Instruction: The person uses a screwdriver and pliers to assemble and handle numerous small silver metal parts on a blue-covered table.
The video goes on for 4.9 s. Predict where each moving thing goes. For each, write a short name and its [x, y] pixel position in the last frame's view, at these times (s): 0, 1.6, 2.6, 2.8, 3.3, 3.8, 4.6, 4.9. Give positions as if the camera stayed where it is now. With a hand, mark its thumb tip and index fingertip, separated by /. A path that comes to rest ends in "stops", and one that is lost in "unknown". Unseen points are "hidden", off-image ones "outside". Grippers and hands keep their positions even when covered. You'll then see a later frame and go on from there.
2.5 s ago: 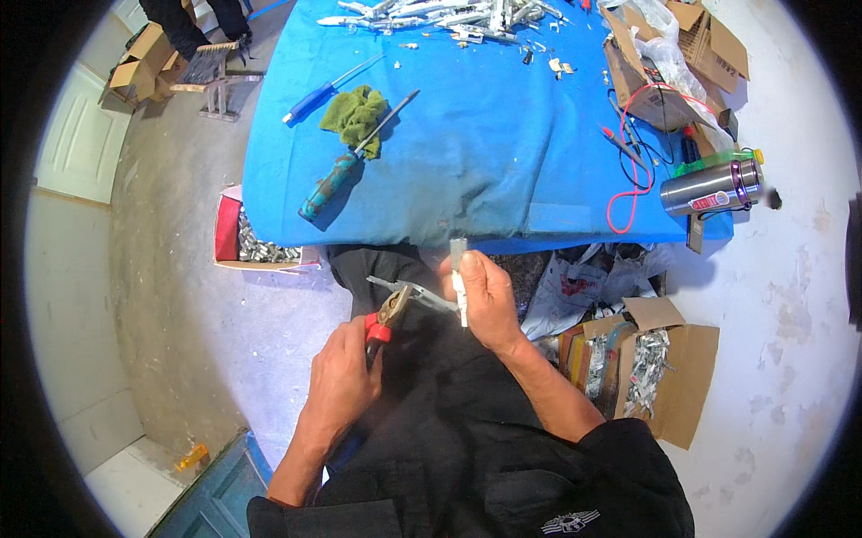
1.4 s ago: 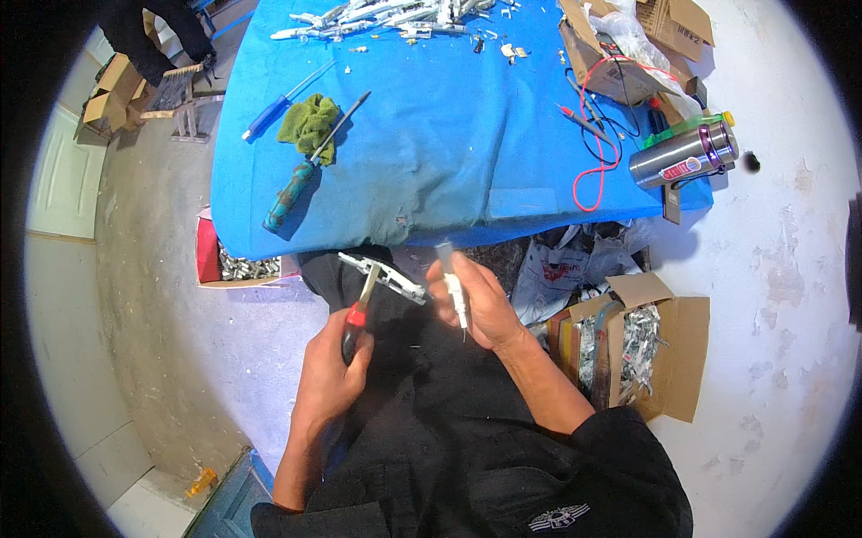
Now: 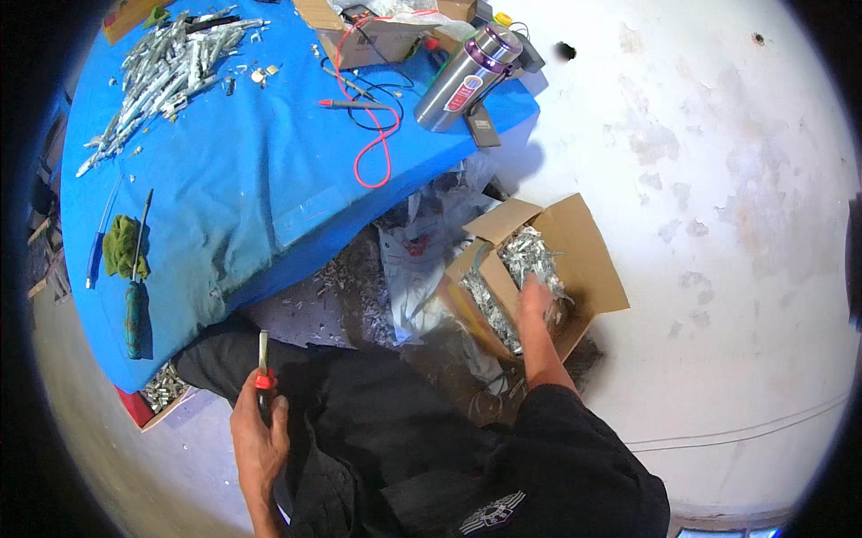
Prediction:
red-handled pliers: [264, 379] [103, 328] stops
white plastic housing with shaft: hidden [245, 340] [226, 380] [228, 383] [231, 384] [231, 387] [227, 390] [227, 393]
small silver cylindrical motor: hidden [256, 287] [242, 362] [247, 364] [249, 367] [253, 369] [243, 375] [245, 378]
left hand: [279, 404]/[264, 374] [221, 378]/[187, 354] [228, 388]/[209, 369] [231, 389]/[211, 374] [234, 395]/[216, 387] [240, 398]/[214, 379] [237, 395]/[216, 397] [237, 397]/[218, 410]
right hand: [527, 269]/[526, 279] [244, 300]/[241, 300] [252, 374]/[230, 351] [253, 379]/[237, 355] [255, 382]/[240, 359] [249, 391]/[234, 368] [249, 393]/[237, 367] [244, 398]/[243, 373]

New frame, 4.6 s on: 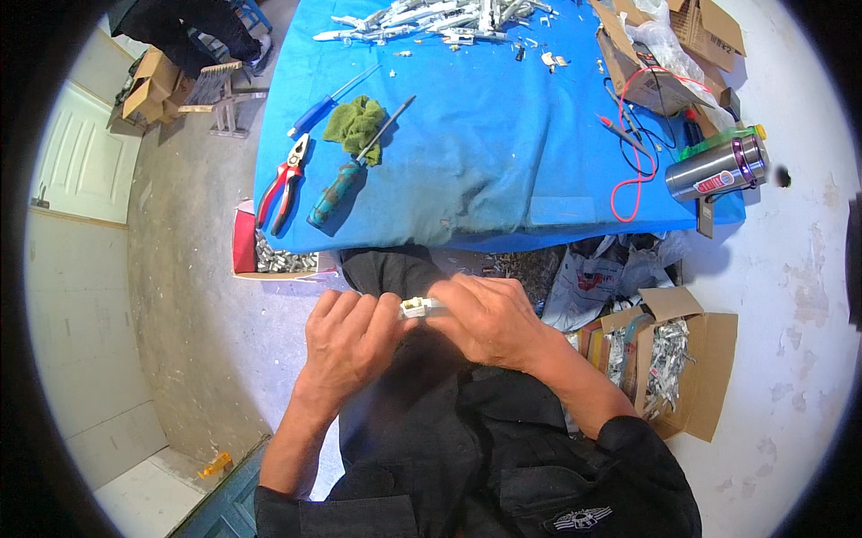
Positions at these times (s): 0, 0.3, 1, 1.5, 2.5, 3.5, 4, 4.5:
white plastic housing with shaft: [408, 309] [406, 312] [411, 282] [420, 271] [424, 277] [400, 305] [388, 319] [329, 294]
small silver cylindrical motor: [436, 307] [435, 309] [438, 281] [445, 273] [458, 283] [437, 302] [416, 316] [471, 256]
left hand: [415, 320]/[388, 308] [413, 321]/[381, 320] [417, 292]/[394, 306] [422, 281]/[414, 289] [423, 291]/[424, 265] [393, 319]/[389, 310] [379, 335]/[369, 329] [327, 310]/[318, 304]
right hand: [430, 325]/[438, 297] [422, 326]/[438, 305] [422, 296]/[443, 280] [428, 281]/[443, 273] [442, 289]/[448, 268] [421, 319]/[421, 310] [410, 333]/[425, 323] [463, 270]/[457, 257]

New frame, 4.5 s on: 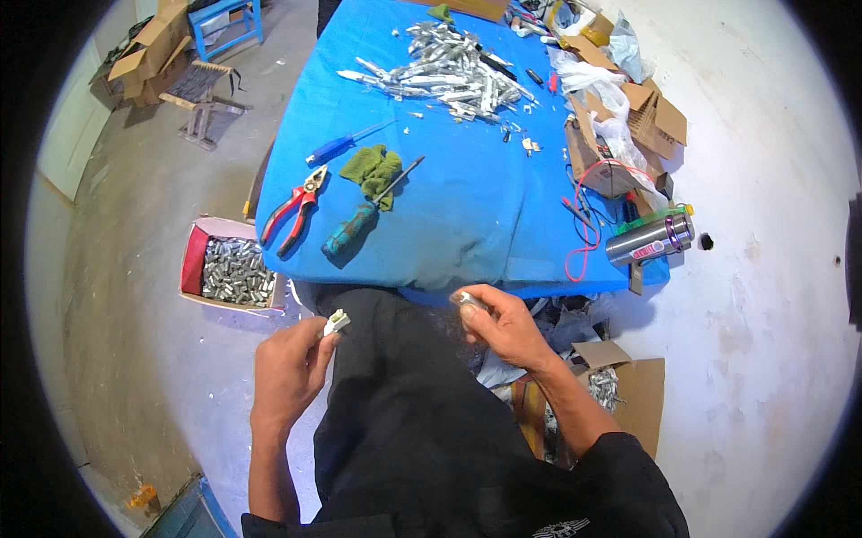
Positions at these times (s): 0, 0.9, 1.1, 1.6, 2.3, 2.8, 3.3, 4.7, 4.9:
white plastic housing with shaft: [335, 323] [390, 321] [410, 327] [542, 329] hidden hidden hidden hidden hidden
small silver cylindrical motor: [466, 300] [452, 329] [452, 339] [566, 339] [593, 368] [503, 313] [476, 259] [473, 225] [475, 227]
left hand: [332, 338]/[323, 331] [392, 338]/[401, 323] [407, 343]/[415, 327] [440, 383]/[441, 364] [326, 350]/[325, 327] [424, 376]/[422, 354] [369, 348]/[366, 337] [345, 258]/[339, 229] [340, 253]/[333, 220]
right hand: [461, 310]/[451, 301] [416, 340]/[412, 314] [415, 341]/[409, 318] [551, 328]/[547, 328] [585, 358]/[583, 357] [488, 313]/[481, 305] [468, 265]/[468, 250] [471, 229]/[478, 219] [473, 230]/[480, 220]

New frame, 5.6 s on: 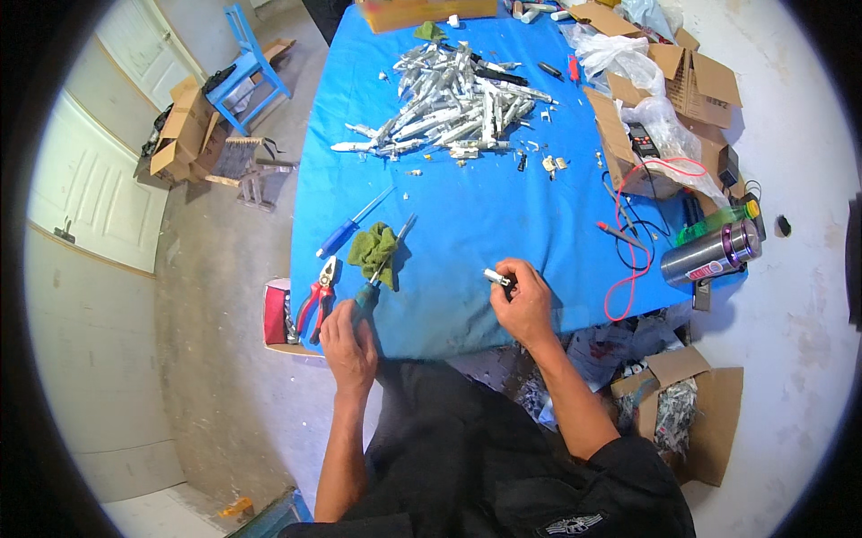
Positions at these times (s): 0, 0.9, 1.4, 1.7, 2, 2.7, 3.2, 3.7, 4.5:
small silver cylindrical motor: [498, 278] [492, 283] [492, 285] [491, 286] [486, 289] [442, 344] [438, 356] [435, 359] [443, 372]
left hand: [359, 324]/[349, 301] [363, 322]/[352, 300] [360, 323]/[348, 301] [359, 323]/[348, 302] [364, 326]/[347, 303] [435, 359]/[426, 343] [421, 362]/[420, 358] [416, 368]/[413, 362] [415, 378]/[414, 373]
right hand: [498, 283]/[503, 271] [494, 289]/[496, 273] [487, 294]/[494, 275] [484, 294]/[493, 277] [481, 299]/[484, 282] [450, 352]/[437, 339] [447, 363]/[432, 348] [442, 366]/[431, 357] [432, 379]/[427, 365]

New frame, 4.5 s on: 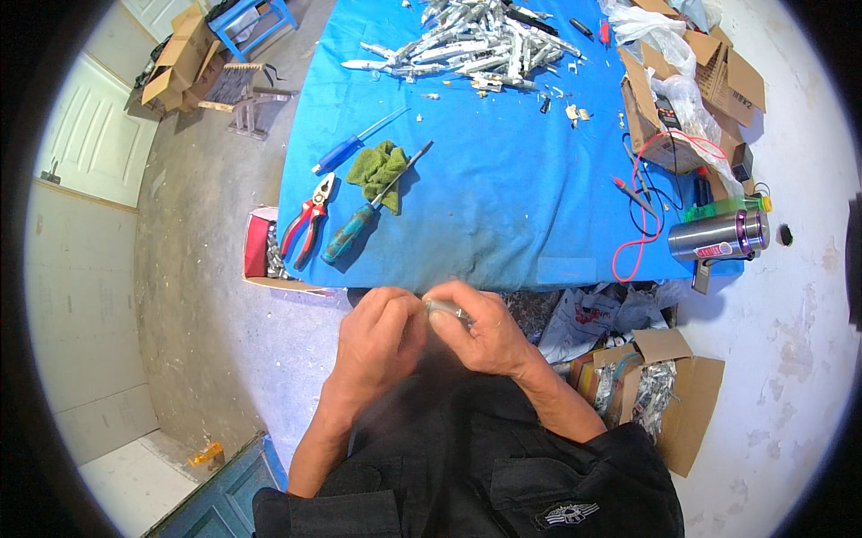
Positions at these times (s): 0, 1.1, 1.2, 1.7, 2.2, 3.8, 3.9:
small silver cylindrical motor: [446, 309] [458, 288] [457, 287] [452, 300] [448, 305] [449, 315] [448, 314]
left hand: [413, 314]/[415, 307] [400, 302]/[397, 296] [427, 310]/[422, 297] [425, 306]/[424, 296] [417, 315]/[421, 305] stops
right hand: [433, 315]/[429, 299] [464, 295]/[449, 291] [463, 294]/[448, 290] [441, 306]/[439, 291] [434, 312]/[434, 291] [434, 324]/[427, 306] [434, 325]/[426, 307]

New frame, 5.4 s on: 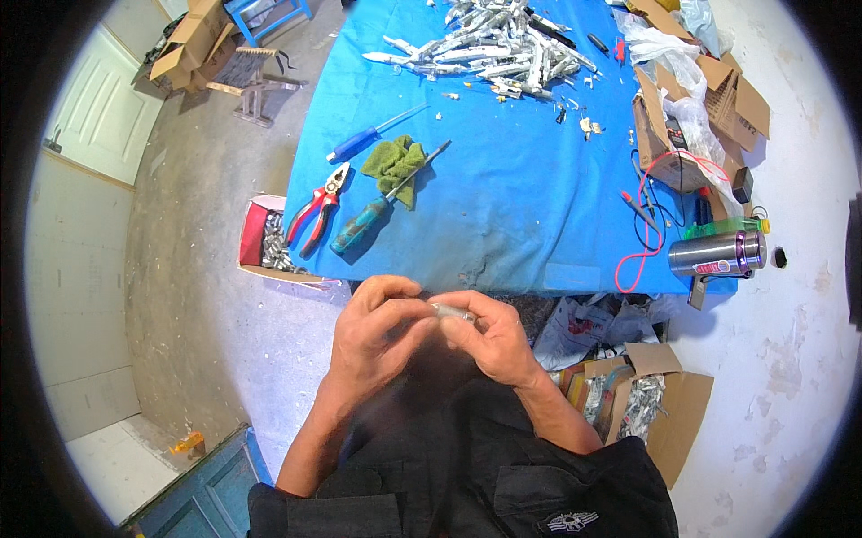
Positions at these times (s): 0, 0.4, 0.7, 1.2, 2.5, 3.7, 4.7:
small silver cylindrical motor: [453, 312] [451, 315] [439, 319] [442, 328] [459, 309] [460, 314] [495, 331]
left hand: [425, 322]/[423, 308] [422, 316]/[423, 310] [420, 330]/[424, 320] [418, 333]/[424, 325] [369, 299]/[370, 299] [440, 312]/[437, 306] [465, 333]/[461, 323]
right hand: [441, 321]/[431, 303] [439, 323]/[428, 306] [439, 325]/[424, 318] [434, 334]/[422, 323] [456, 324]/[449, 294] [453, 325]/[455, 301] [480, 336]/[497, 316]

